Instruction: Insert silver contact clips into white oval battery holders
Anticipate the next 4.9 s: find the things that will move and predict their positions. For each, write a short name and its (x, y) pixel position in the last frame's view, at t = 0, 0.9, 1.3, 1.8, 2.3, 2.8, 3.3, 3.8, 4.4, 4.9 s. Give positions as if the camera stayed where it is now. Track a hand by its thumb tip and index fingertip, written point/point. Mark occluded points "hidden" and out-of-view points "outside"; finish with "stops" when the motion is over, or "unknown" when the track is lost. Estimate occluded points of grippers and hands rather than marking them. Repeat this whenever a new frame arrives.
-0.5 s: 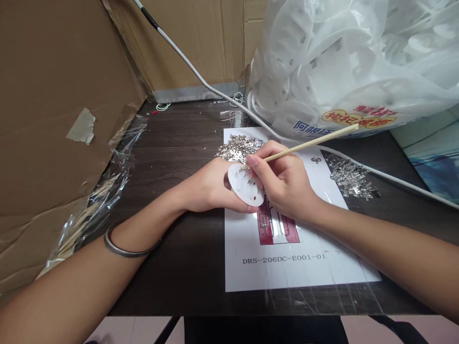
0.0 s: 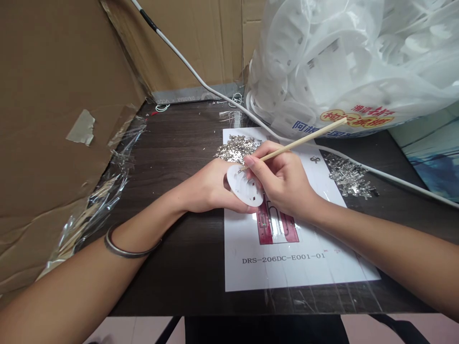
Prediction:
white oval battery holder: (245, 185) (244, 185) (244, 184) (244, 194) (243, 168) (238, 161) (239, 163) (240, 164) (243, 162) (244, 163)
wooden stick: (294, 144) (289, 142) (290, 141) (291, 189) (289, 168) (295, 165) (296, 158) stops
left hand: (255, 213)/(246, 198) (255, 212)/(246, 197) (256, 213)/(243, 195) (252, 230)/(256, 197) (241, 147)/(239, 194) (242, 130)/(253, 171) (245, 132)/(245, 174) (239, 131)/(244, 178) (231, 130)/(239, 180) (238, 134)/(242, 181)
right hand: (236, 157)/(250, 175) (234, 158)/(248, 177) (231, 158)/(248, 177) (239, 185)/(229, 176) (246, 163)/(246, 151) (242, 172)/(244, 156) (243, 172)/(252, 158) (243, 171)/(254, 164) (244, 166)/(255, 160) (243, 166)/(254, 160)

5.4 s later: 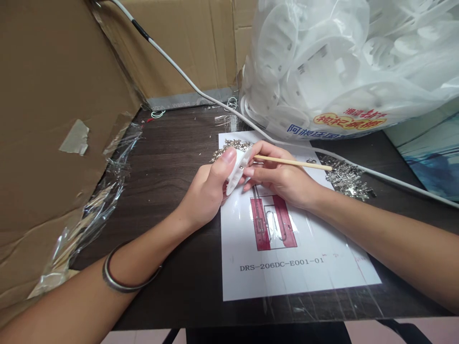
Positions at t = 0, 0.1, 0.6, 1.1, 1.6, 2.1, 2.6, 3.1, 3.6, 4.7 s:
left hand: (229, 142)/(236, 189) (230, 143)/(234, 189) (234, 143)/(231, 186) (233, 145)/(232, 189) (233, 145)/(228, 188) (236, 145)/(228, 186) (236, 146)/(230, 187) (235, 147)/(231, 189) (240, 147)/(229, 195) (250, 149)/(236, 194)

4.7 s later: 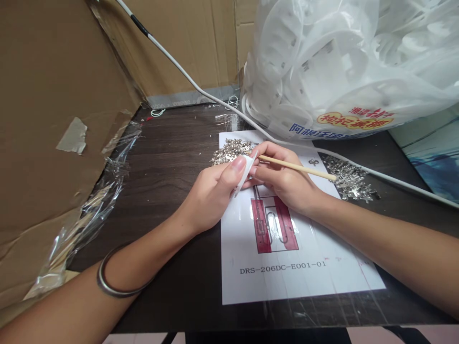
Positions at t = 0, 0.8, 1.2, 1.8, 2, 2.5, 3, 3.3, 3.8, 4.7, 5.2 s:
wooden stick: (296, 167) (296, 168) (296, 168) (294, 169) (293, 169) (298, 163) (299, 159) stops
left hand: (251, 149)/(237, 195) (234, 147)/(232, 196) (235, 149)/(231, 196) (232, 148)/(231, 196) (231, 148)/(232, 196) (252, 150)/(240, 197) (236, 150)/(229, 196) (227, 146)/(228, 197) (229, 148)/(227, 196) (244, 155)/(230, 196) (247, 152)/(229, 197)

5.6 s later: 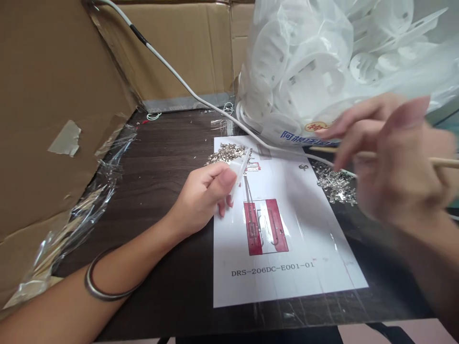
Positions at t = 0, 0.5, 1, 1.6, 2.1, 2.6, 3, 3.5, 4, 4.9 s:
white oval battery holder: (239, 172) (233, 169) (231, 161) (231, 158) (235, 161) (235, 163) (233, 162) stops
wooden stick: (384, 157) (323, 159) (300, 152) (294, 147) (283, 149) (276, 152) (274, 153) (273, 153) (271, 155) (263, 162)
silver contact clip: hidden hidden (256, 166) (243, 161) (243, 166) (241, 168) (238, 167) (238, 167) (239, 165) (241, 160)
left hand: (237, 167)/(227, 197) (230, 147)/(244, 170) (231, 146)/(241, 165) (229, 145)/(240, 159) (234, 149)/(239, 173) (232, 150)/(237, 178) (233, 148)/(239, 172) (233, 150)/(240, 174) (229, 145)/(246, 171) (210, 141)/(262, 178)
right hand: (423, 93)/(338, 171) (304, 169)/(299, 168) (258, 155)/(262, 161) (241, 159)/(246, 156) (236, 167)/(253, 168) (230, 169)/(252, 172) (229, 167)/(250, 173) (232, 164)/(248, 172) (235, 167)/(250, 172) (239, 156)/(257, 185)

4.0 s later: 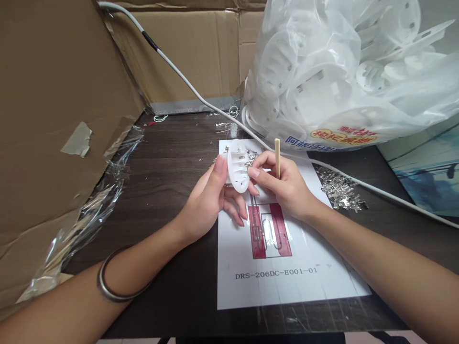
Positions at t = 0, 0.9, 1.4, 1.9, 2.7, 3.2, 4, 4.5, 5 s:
white oval battery holder: (238, 168) (238, 169) (237, 169) (239, 170) (239, 171) (239, 173) (237, 174) (240, 176) (242, 177)
wooden stick: (278, 161) (269, 167) (270, 168) (268, 167) (273, 168) (268, 172) (269, 173) (270, 174) (271, 167)
silver contact clip: (246, 170) (247, 165) (248, 167) (247, 172) (247, 176) (244, 177) (243, 179) (243, 180) (245, 183)
left hand: (238, 152)/(252, 175) (221, 147)/(268, 183) (224, 146)/(267, 186) (227, 150)/(263, 186) (220, 149)/(266, 168) (223, 151)/(267, 185) (224, 152)/(249, 194) (236, 159)/(238, 189) (241, 161)/(244, 192)
right hand: (242, 172)/(256, 177) (246, 161)/(263, 190) (245, 163)/(265, 189) (245, 168)/(263, 189) (247, 173)/(258, 188) (246, 173)/(258, 188) (243, 180)/(252, 190) (237, 188)/(251, 189) (242, 181)/(258, 193)

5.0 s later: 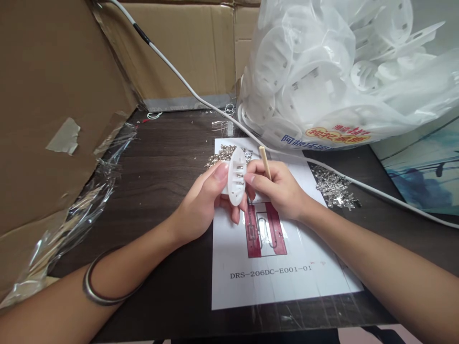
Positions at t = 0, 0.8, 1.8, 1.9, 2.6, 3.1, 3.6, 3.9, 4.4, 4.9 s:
white oval battery holder: (237, 176) (239, 192) (236, 196) (237, 195) (237, 197) (236, 194) (234, 192) (235, 192) (234, 196) (235, 198)
wooden stick: (266, 165) (263, 173) (261, 177) (261, 177) (260, 179) (259, 180) (260, 179) (259, 179) (260, 179) (255, 174)
silver contact clip: (240, 182) (242, 195) (239, 200) (238, 200) (239, 201) (238, 197) (237, 196) (237, 196) (236, 200) (237, 202)
left hand: (234, 159)/(239, 191) (237, 177)/(244, 196) (231, 187)/(240, 197) (232, 187)/(241, 197) (240, 190)/(242, 199) (239, 190)/(238, 196) (235, 186)/(233, 203) (236, 185)/(241, 199) (234, 186)/(237, 203) (239, 187)/(239, 205)
right hand: (237, 180)/(253, 192) (234, 197)/(254, 203) (236, 211)/(252, 205) (237, 212)/(252, 206) (235, 214)/(252, 205) (236, 210)/(250, 202) (234, 212)/(252, 202) (235, 212)/(251, 200) (233, 212)/(253, 210) (235, 213)/(251, 215)

